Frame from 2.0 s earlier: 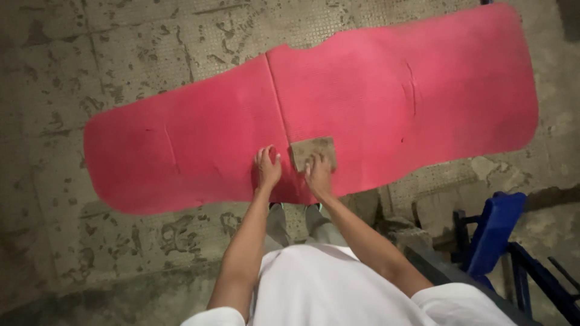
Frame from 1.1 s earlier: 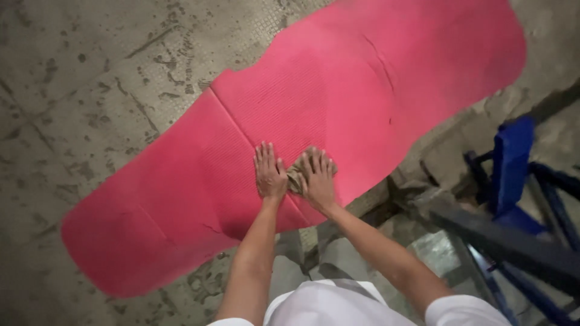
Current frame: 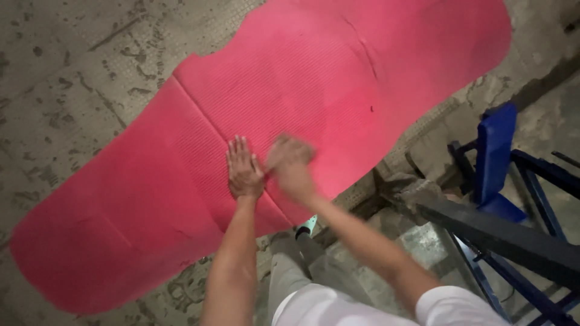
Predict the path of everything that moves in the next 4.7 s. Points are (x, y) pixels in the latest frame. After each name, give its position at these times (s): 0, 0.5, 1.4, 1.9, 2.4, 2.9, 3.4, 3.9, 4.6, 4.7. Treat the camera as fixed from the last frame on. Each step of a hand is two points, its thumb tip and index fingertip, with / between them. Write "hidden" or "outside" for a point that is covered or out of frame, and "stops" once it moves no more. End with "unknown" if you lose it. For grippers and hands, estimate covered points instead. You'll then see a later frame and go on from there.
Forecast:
brown cleaning cloth: (290, 153) (310, 114) (280, 117) (314, 77) (240, 124) (347, 60) (291, 90) (242, 119) (306, 55) (261, 77)
left hand: (255, 155)/(241, 137) (253, 154)/(240, 136) (251, 156)/(241, 134) (251, 156)/(237, 135) (271, 162)/(231, 136) (269, 157)/(233, 136) (269, 158)/(233, 137) (271, 159)/(232, 136) (273, 154)/(235, 132) (273, 154)/(234, 131)
right hand: (277, 172)/(272, 154) (295, 126)/(299, 99) (280, 136)/(265, 129) (305, 84)/(295, 80) (243, 149)/(222, 130) (343, 67)/(338, 74) (274, 103)/(282, 73) (244, 137)/(227, 119) (300, 58)/(295, 46) (253, 87)/(253, 87)

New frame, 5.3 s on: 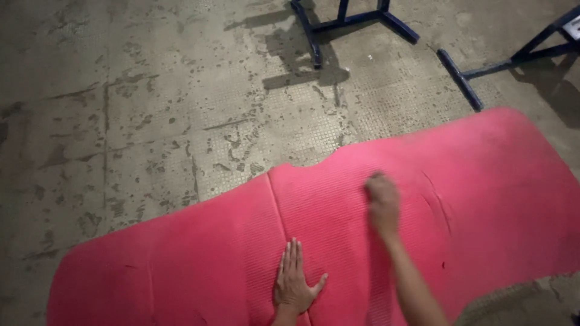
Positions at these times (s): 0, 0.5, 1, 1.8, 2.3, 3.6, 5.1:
brown cleaning cloth: (379, 187) (324, 193) (317, 190) (281, 191) (374, 152) (409, 204) (335, 308)
left hand: (325, 273)/(296, 241) (327, 276)/(298, 241) (325, 275)/(296, 240) (330, 279)/(299, 241) (324, 272)/(294, 239) (326, 272)/(297, 238) (307, 261)/(291, 234)
right hand: (373, 190)/(367, 184) (316, 196)/(313, 195) (305, 196)/(303, 195) (272, 193)/(269, 185) (365, 155)/(363, 151) (400, 208)/(394, 200) (335, 323)/(329, 304)

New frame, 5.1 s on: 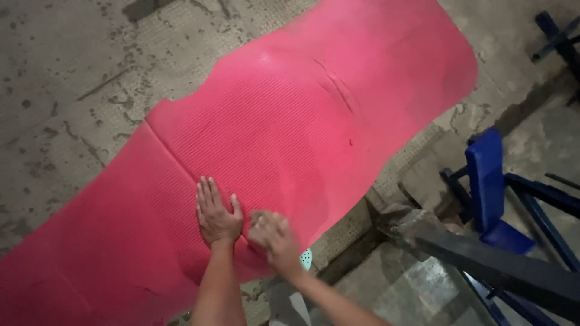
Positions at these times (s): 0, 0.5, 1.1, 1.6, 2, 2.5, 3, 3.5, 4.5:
brown cleaning cloth: (266, 225) (343, 165) (264, 240) (346, 160) (312, 179) (323, 192) (262, 199) (177, 230) (144, 215)
left hand: (233, 196)/(207, 177) (232, 198)/(206, 181) (234, 198)/(208, 179) (234, 199)/(208, 180) (234, 197)/(208, 179) (231, 200)/(205, 182) (225, 199)/(202, 184) (166, 226)/(152, 214) (170, 208)/(144, 193)
right hand: (271, 237)/(258, 224) (333, 172)/(325, 171) (266, 257)/(256, 239) (339, 165)/(339, 152) (307, 189)/(302, 172) (312, 199)/(311, 193) (262, 215)/(249, 203) (196, 223)/(188, 199) (196, 187)/(192, 159)

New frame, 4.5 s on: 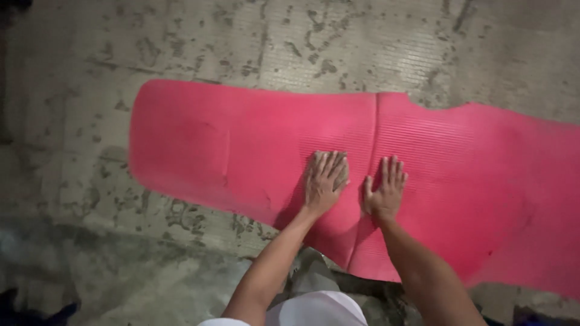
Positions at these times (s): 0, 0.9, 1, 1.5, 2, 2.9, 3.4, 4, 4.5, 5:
brown cleaning cloth: (328, 169) (328, 158) (347, 166) (349, 166) (258, 154) (265, 150) (295, 126) (288, 129) (263, 116) (356, 116)
left hand: (348, 180)/(345, 157) (336, 167)/(338, 151) (365, 184)/(364, 164) (364, 172)/(362, 150) (265, 153)/(258, 141) (289, 151)/(265, 137) (312, 112)/(306, 106) (303, 123)/(308, 124) (286, 114)/(283, 108) (382, 110)/(375, 112)
right hand: (368, 176)/(386, 157) (369, 175)/(388, 155) (369, 176)/(386, 155) (369, 177)/(387, 157) (368, 176)/(386, 156) (367, 175)/(386, 160) (371, 169)/(390, 156) (371, 170)/(390, 157) (370, 163)/(390, 149) (373, 161)/(392, 147)

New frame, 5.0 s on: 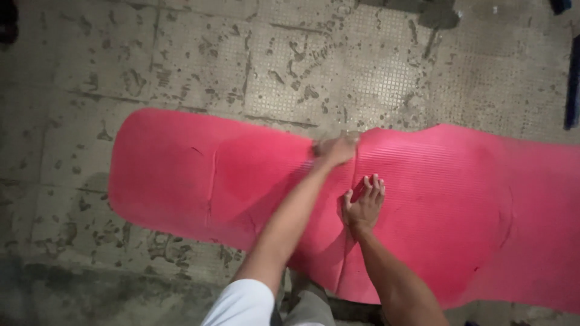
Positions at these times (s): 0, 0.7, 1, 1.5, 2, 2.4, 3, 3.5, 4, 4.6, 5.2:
brown cleaning cloth: (333, 146) (247, 152) (342, 169) (239, 192) (313, 208) (287, 218) (310, 209) (297, 208) (227, 216) (307, 224) (203, 213)
left hand: (357, 141)/(351, 142) (283, 156)/(277, 142) (366, 188)/(366, 172) (256, 195)/(260, 181) (340, 216)/(325, 197) (302, 221)/(307, 210) (332, 218)/(329, 200) (304, 219)/(318, 200) (250, 209)/(235, 198) (327, 228)/(314, 212) (203, 212)/(202, 209)
right hand: (350, 190)/(368, 177) (353, 187)/(370, 174) (357, 184)/(373, 172) (364, 179)/(380, 167) (367, 184)/(382, 173) (365, 178)/(380, 168) (358, 183)/(367, 164) (361, 179)/(365, 161) (353, 178)/(363, 161) (348, 174)/(360, 157) (349, 175)/(363, 157)

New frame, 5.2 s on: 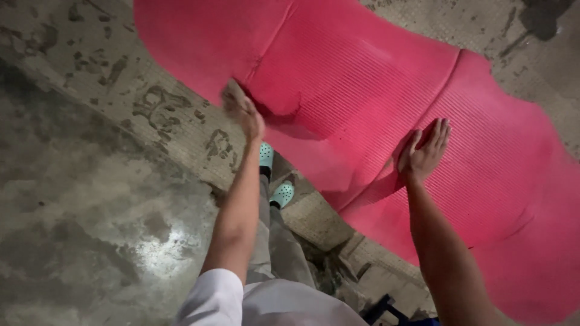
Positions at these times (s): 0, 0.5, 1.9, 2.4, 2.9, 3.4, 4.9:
brown cleaning cloth: (237, 99) (347, 170) (370, 212) (281, 86) outside (245, 15) outside
left hand: (242, 96)/(235, 95) (371, 184)/(355, 162) (381, 235)/(383, 214) (267, 90)/(271, 89) (236, 1)/outside (270, 32)/(264, 3) (272, 11)/outside
right hand: (419, 129)/(442, 119) (420, 128)/(444, 117) (419, 126)/(444, 113) (420, 123)/(446, 110) (296, 55)/(317, 31) (283, 40)/(303, 16) (292, 51)/(310, 24)

